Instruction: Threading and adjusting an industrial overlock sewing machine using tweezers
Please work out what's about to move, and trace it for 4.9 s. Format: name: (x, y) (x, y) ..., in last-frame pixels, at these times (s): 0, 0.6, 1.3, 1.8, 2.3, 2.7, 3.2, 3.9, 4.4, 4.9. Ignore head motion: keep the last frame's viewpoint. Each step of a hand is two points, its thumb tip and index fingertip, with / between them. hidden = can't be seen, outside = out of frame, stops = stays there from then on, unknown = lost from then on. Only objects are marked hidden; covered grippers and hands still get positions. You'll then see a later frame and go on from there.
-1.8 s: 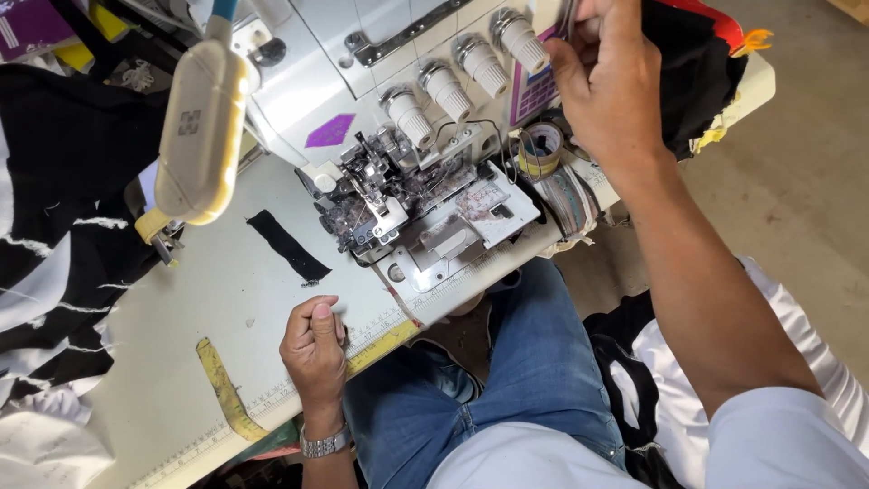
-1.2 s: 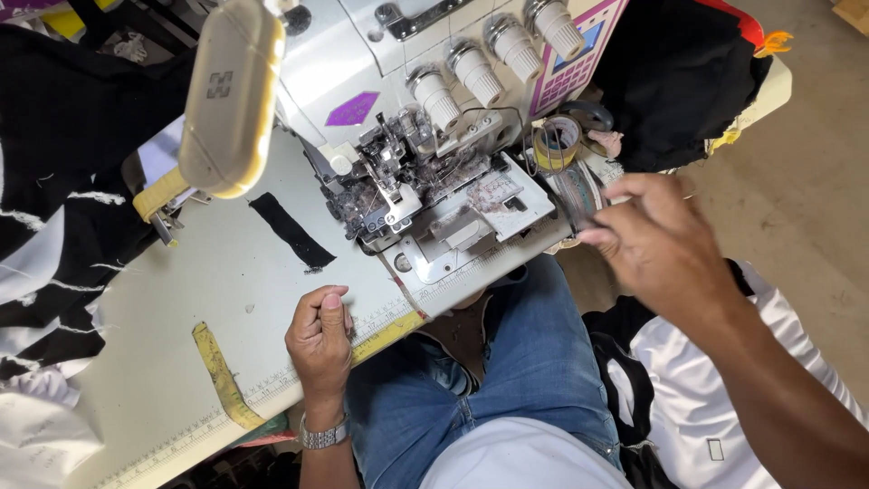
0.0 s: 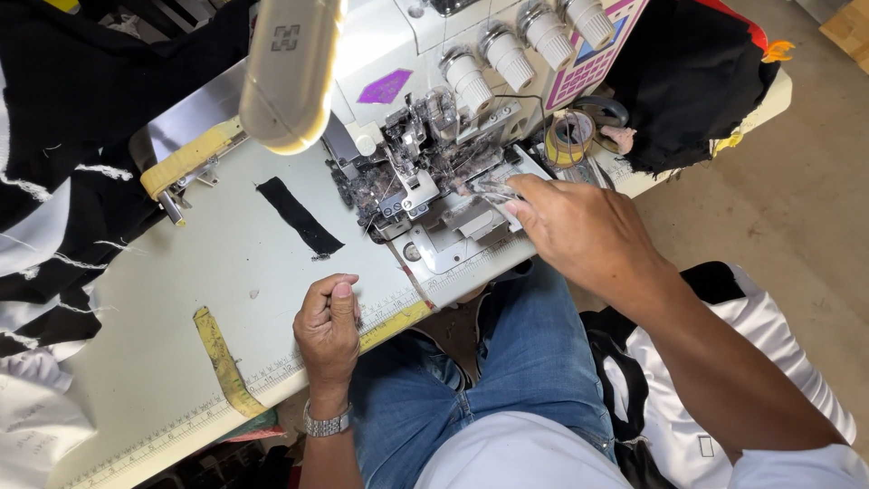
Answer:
metal tweezers: (500, 193) (485, 191) (452, 179) (441, 163) (444, 160) (480, 173) (536, 250) (547, 252) (710, 203) (640, 219)
thin white thread: hidden hidden hidden hidden hidden hidden (494, 225) (476, 223) (453, 187) (448, 192)
left hand: (339, 284)/(355, 279) (273, 242)/(290, 247) (342, 201)/(345, 185) (348, 196)/(369, 181) (362, 190)/(388, 175) (318, 248)/(327, 218) (455, 234)/(479, 210) (521, 326)/(540, 316) (488, 228)/(480, 236) (497, 240)/(493, 243)
right hand: (524, 200)/(514, 190) (498, 201)/(480, 171) (459, 181)/(460, 168) (456, 164)/(450, 164) (452, 164)/(449, 169) (482, 178)/(488, 178) (538, 257)/(537, 256) (565, 267)/(553, 249) (684, 224)/(665, 224) outside

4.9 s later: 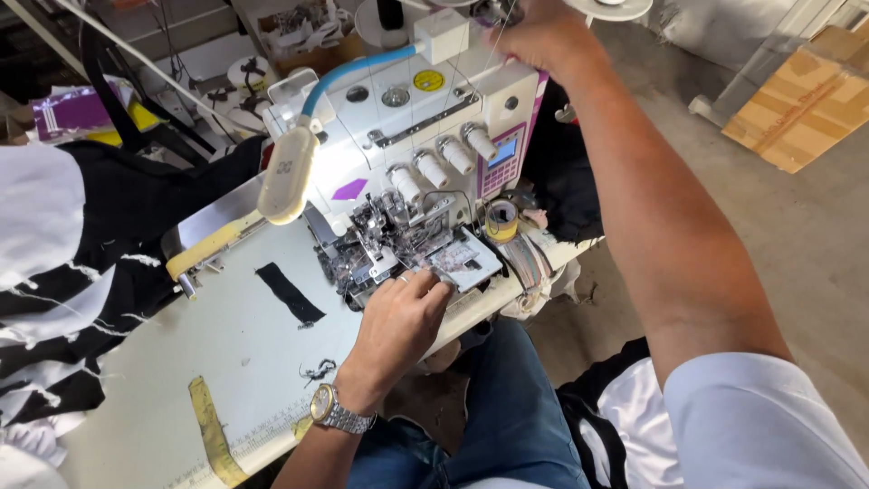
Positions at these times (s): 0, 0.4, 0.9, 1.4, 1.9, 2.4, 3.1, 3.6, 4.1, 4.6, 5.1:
metal tweezers: (563, 271) (522, 283) (471, 298) (482, 246) (451, 264) (469, 276) (488, 281) (475, 235) (477, 261) (571, 218) (538, 232)
blue and red thread snips: hidden (601, 185) (470, 292) (481, 242) (455, 262) (454, 269) (457, 253) (459, 242) (453, 256) (458, 248) (458, 248)
thin white thread: (409, 256) (406, 258) (401, 262) (399, 272) (394, 276) (395, 277) (401, 275) (399, 275) hidden hidden hidden
left hand: (449, 290)/(445, 292) (439, 291)/(432, 298) (435, 289)/(435, 291) (420, 296)/(426, 293) (422, 301)/(427, 296) (419, 301)/(422, 296) (413, 295)/(419, 290) (419, 296)/(423, 293) (459, 292)/(457, 290) (467, 297)/(470, 291) (481, 295)/(484, 294)
right hand: (487, 34)/(509, 44) (578, 180)/(586, 181) (473, 312)/(471, 291) (502, 250)/(505, 238) (471, 257)/(461, 256) (475, 281)/(471, 266) (481, 288)/(476, 271) (469, 241)/(479, 232) (465, 267)/(468, 259) (584, 214)/(558, 209) (573, 219)/(540, 217)

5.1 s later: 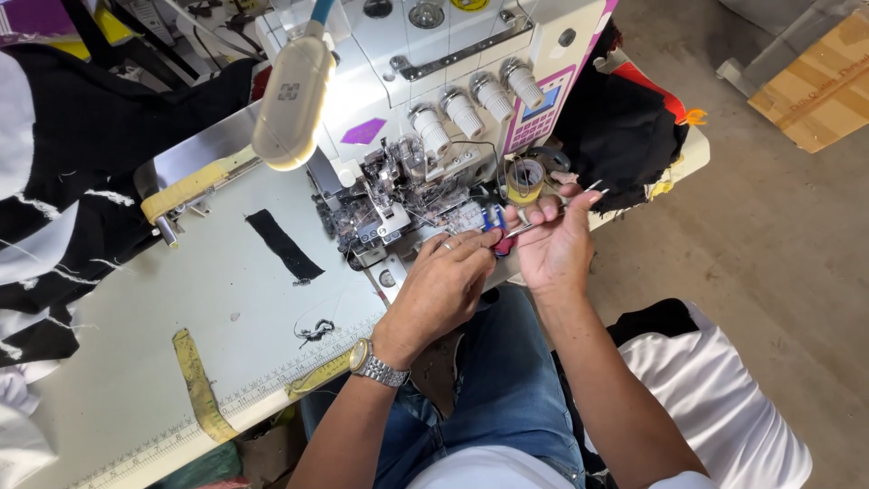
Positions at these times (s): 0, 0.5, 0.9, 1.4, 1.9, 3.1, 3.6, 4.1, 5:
metal tweezers: (559, 206) (558, 265) (487, 286) (472, 286) (469, 258) (419, 202) (418, 199) (421, 194) (558, 224)
thin white thread: hidden (424, 235) (428, 249) (446, 245) (448, 238) hidden hidden hidden (486, 203)
left hand: (490, 274)/(493, 272) (472, 281)/(478, 279) (443, 274)/(449, 266) (438, 273)/(445, 265) (424, 277)/(427, 258) (340, 286)/(348, 282) (339, 285)/(348, 281) (340, 285)/(348, 283) (293, 322)/(304, 318)
right hand: (601, 196)/(563, 190) (575, 247)/(554, 231) (488, 292)/(480, 268) (463, 286)/(458, 269) (477, 266)/(468, 261) (427, 206)/(419, 214) (426, 204)/(417, 210) (431, 203)/(425, 209) (557, 240)/(546, 245)

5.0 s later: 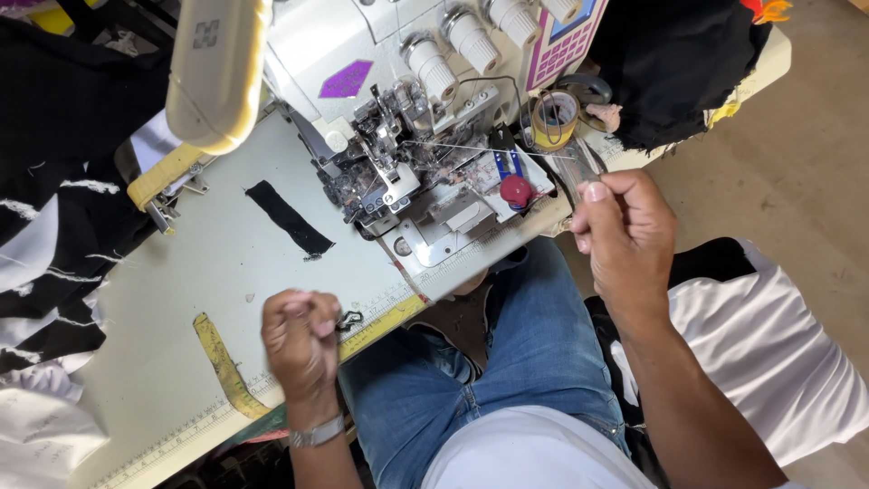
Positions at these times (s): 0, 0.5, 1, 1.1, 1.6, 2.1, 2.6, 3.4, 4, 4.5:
metal tweezers: (592, 168) (596, 169) (560, 225) (484, 231) (412, 202) (415, 209) (411, 239) (404, 283) (468, 264) (489, 262)
right hand: (590, 188)/(577, 195) (604, 190)/(599, 201) (542, 236)/(543, 200) (477, 244)/(471, 202) (420, 218)/(406, 165) (435, 230)/(411, 200) (415, 180)/(401, 164) (421, 291)/(410, 272) (486, 270)/(471, 255) (507, 269)/(491, 251)

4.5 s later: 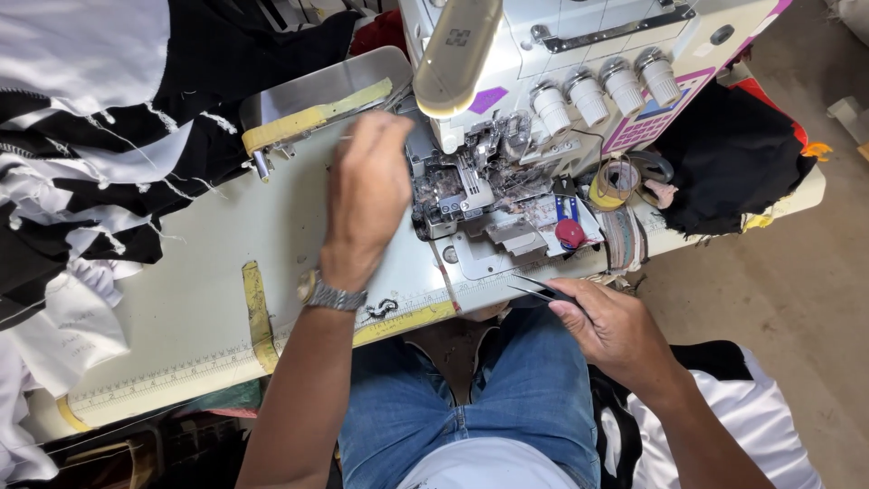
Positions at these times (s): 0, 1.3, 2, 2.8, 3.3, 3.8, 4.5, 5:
metal tweezers: (540, 289) (469, 189) (624, 294) (620, 242) outside outside (750, 175) (592, 269)
blue and red thread snips: (568, 223) (568, 223) (568, 223) (596, 235) outside outside outside hidden
black fabric strip: (375, 206) (375, 206) (278, 205) (203, 237) stops
hinged metal cloth plate with yellow tape: (323, 101) (323, 101) (323, 101) (323, 101) (323, 101) (323, 101) (347, 130) (402, 162)
right hand: (556, 300)/(543, 281) (465, 199)/(486, 206) (634, 315)/(623, 295) (610, 265)/(606, 249) outside outside/(798, 12) (725, 174)/(706, 182) (562, 267)/(588, 245)

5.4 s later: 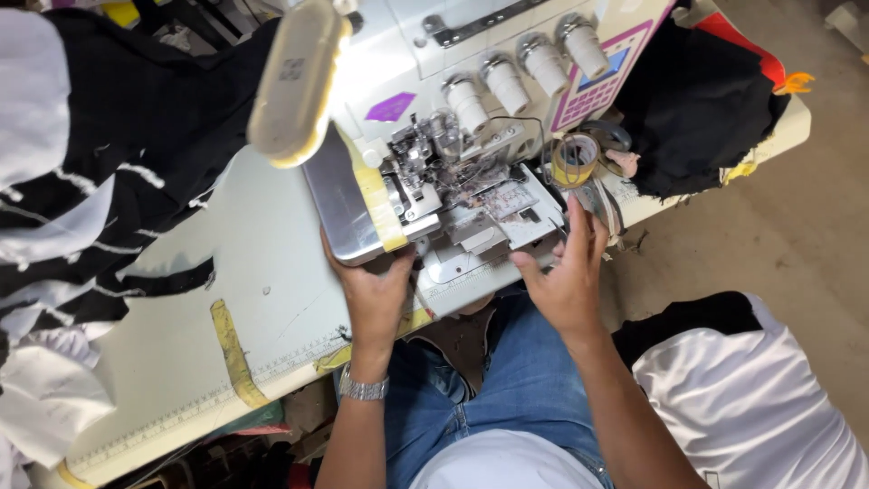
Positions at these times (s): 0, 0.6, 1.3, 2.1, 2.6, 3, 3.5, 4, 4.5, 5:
metal tweezers: (554, 225) (535, 178) (506, 187) (478, 196) (456, 205) (440, 212) (453, 211) hidden hidden hidden
hinged metal cloth plate with yellow tape: (350, 197) (340, 199) (342, 196) (307, 193) (310, 193) (310, 193) (310, 194) stops
left hand: (421, 252)/(322, 226) (353, 276)/(343, 250) (382, 251)/(306, 230) (334, 251)/(314, 231) (336, 254)/(313, 234) (338, 254)/(313, 233) (338, 254)/(308, 231) (342, 255)/(307, 231) (346, 260)/(312, 233) (348, 260)/(314, 236)
right hand: (521, 251)/(577, 202) (548, 202)/(541, 204) (486, 198)/(482, 209) (495, 190)/(493, 198) (469, 208)/(462, 204) (456, 215)/(448, 215) (466, 216)/(469, 224) (461, 222)/(454, 235) (453, 206)/(443, 219) (457, 209)/(445, 210)

